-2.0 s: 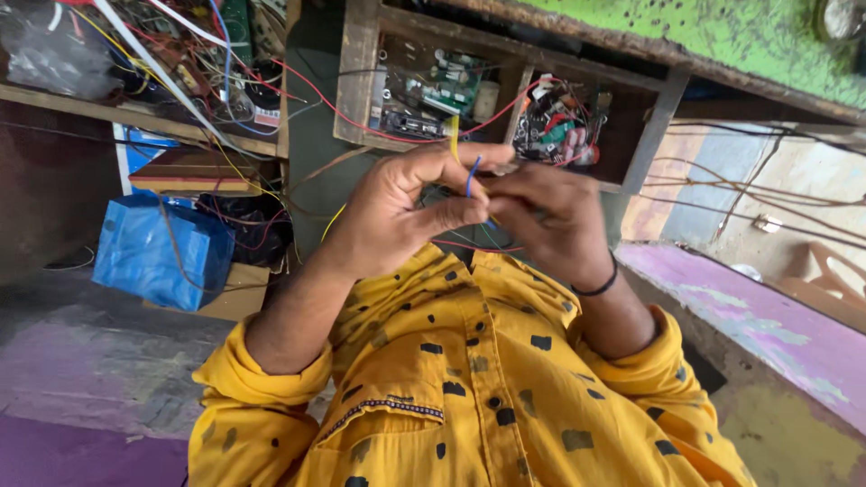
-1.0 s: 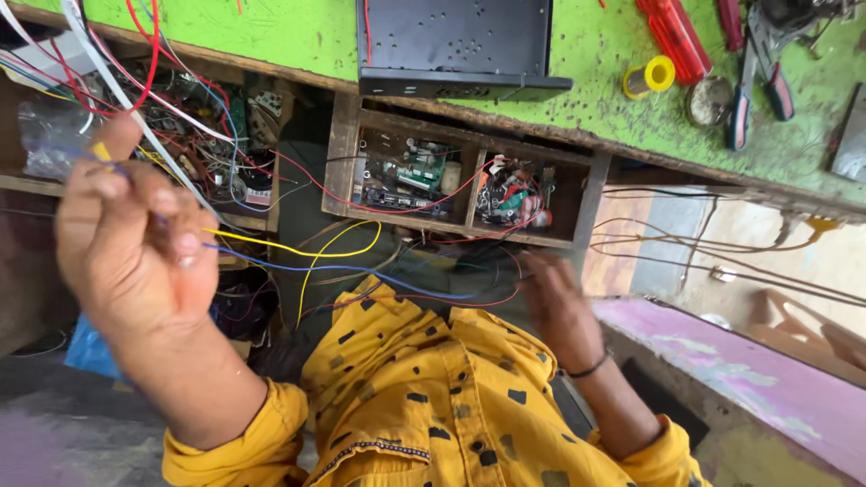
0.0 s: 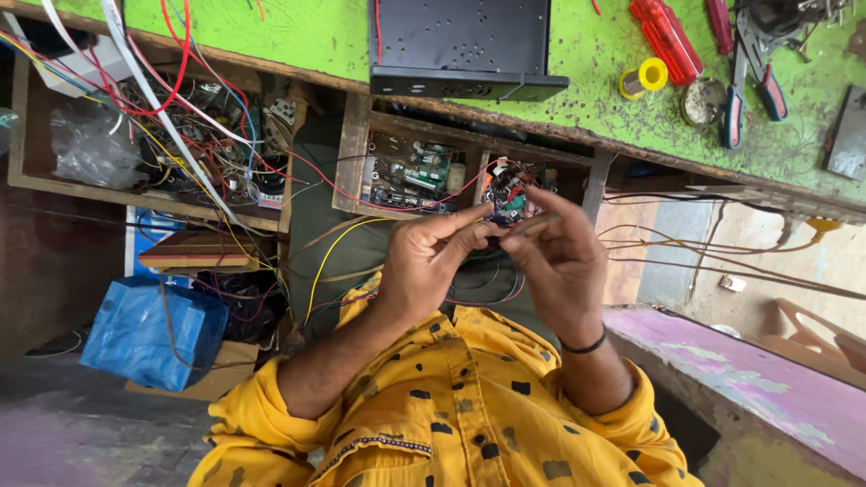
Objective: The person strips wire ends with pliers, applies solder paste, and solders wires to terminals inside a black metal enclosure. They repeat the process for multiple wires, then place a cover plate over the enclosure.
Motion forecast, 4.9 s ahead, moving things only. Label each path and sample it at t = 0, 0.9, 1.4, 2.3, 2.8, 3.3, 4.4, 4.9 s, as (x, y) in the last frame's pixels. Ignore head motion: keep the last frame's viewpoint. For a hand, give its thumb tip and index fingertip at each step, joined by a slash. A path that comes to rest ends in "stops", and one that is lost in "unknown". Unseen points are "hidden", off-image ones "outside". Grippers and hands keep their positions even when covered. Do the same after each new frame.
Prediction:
bunch of yellow, blue and green wires: (494, 235) (496, 232) (496, 230) (487, 225) (488, 225) (484, 240) (440, 209) (463, 198)
left hand: (484, 231)/(493, 204) (494, 239)/(498, 221) (481, 227)/(490, 215) (479, 230)/(490, 219) (483, 238)/(497, 230) (486, 256)/(494, 254) (442, 213)/(443, 220) (465, 200)/(457, 207)
right hand: (512, 241)/(523, 207) (504, 235)/(510, 225) (511, 237)/(509, 227) (505, 232)/(500, 217) (504, 235)/(498, 220) (499, 251)/(492, 235) (754, 110)/(770, 106) (748, 81)/(782, 54)

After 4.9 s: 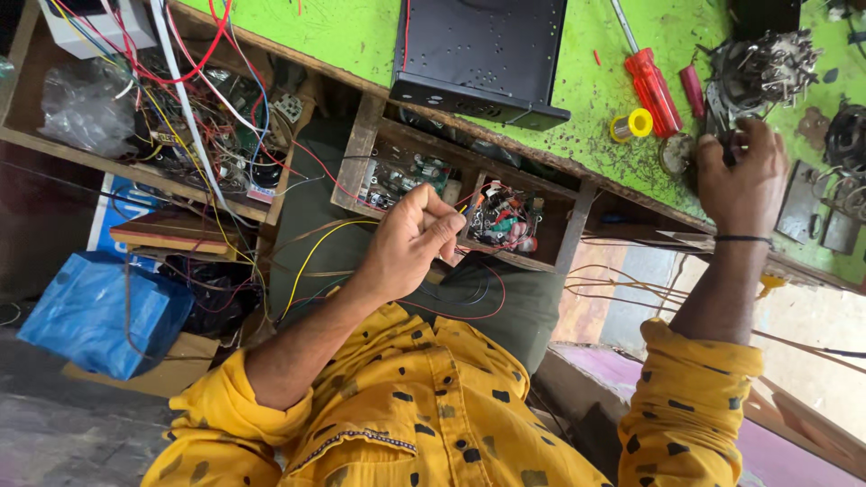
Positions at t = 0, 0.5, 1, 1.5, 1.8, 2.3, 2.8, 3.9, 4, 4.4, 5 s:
bunch of yellow, blue and green wires: (457, 214) (451, 204) (441, 192) (456, 201) (464, 204) (477, 223) (467, 243) (461, 227) stops
pliers with red and dark handles: (719, 130) (692, 142) (700, 150) (780, 144) (776, 142) (524, 242) (493, 259) (555, 238) (553, 239) (532, 241) (531, 240)
left hand: (459, 216)/(450, 222) (452, 210)/(453, 212) (443, 200)/(441, 199) (453, 210)/(459, 205) (456, 213)/(461, 212) (473, 228)/(474, 224) (468, 248)/(468, 242) (458, 230)/(460, 224) (457, 232)/(463, 219) (459, 233)/(469, 227) (457, 232)/(465, 233)
right hand: (716, 148)/(745, 129) (699, 161)/(721, 144) (695, 182)/(717, 185) (810, 139)/(826, 135) (831, 144)/(803, 135) (510, 249)/(522, 240) (483, 277)/(486, 242) (533, 247)/(538, 230) (530, 245)/(535, 230) (512, 248)/(522, 233) (507, 247)/(520, 229)

